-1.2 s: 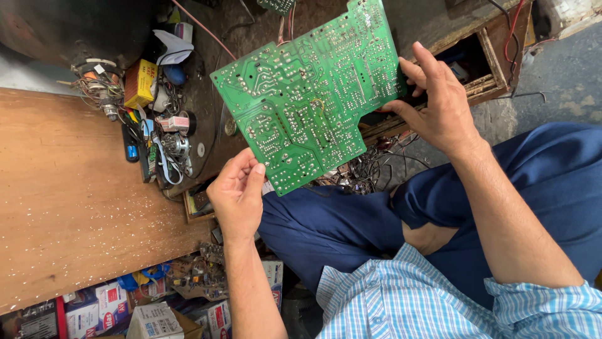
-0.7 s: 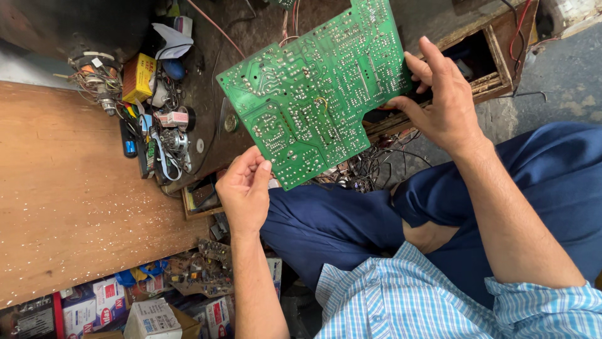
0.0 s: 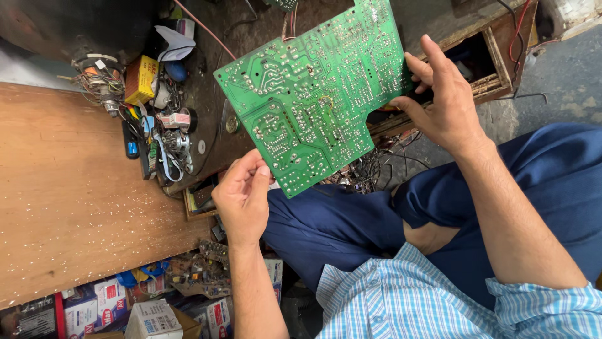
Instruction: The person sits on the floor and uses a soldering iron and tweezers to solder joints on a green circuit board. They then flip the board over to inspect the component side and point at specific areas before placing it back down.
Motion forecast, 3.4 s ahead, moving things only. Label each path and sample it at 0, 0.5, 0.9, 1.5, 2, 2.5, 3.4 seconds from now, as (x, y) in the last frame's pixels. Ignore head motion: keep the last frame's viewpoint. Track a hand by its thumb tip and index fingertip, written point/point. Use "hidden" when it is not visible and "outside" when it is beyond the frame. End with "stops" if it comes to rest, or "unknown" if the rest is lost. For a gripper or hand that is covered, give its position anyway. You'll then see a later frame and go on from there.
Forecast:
green circuit board: (315, 96) (315, 96) (311, 95) (321, 81) (324, 80) (321, 62) (326, 70)
left hand: (265, 166)/(265, 148) (269, 168)/(265, 147) (267, 162)/(263, 143) (280, 137)/(278, 124) (296, 132)/(294, 119) (290, 113)/(287, 98) (290, 129)/(282, 111)
right hand: (395, 104)/(427, 39) (397, 103)/(430, 38) (397, 102)/(428, 38) (412, 88)/(449, 33) (406, 89)/(431, 35) (421, 54)/outside (442, 79)/(471, 16)

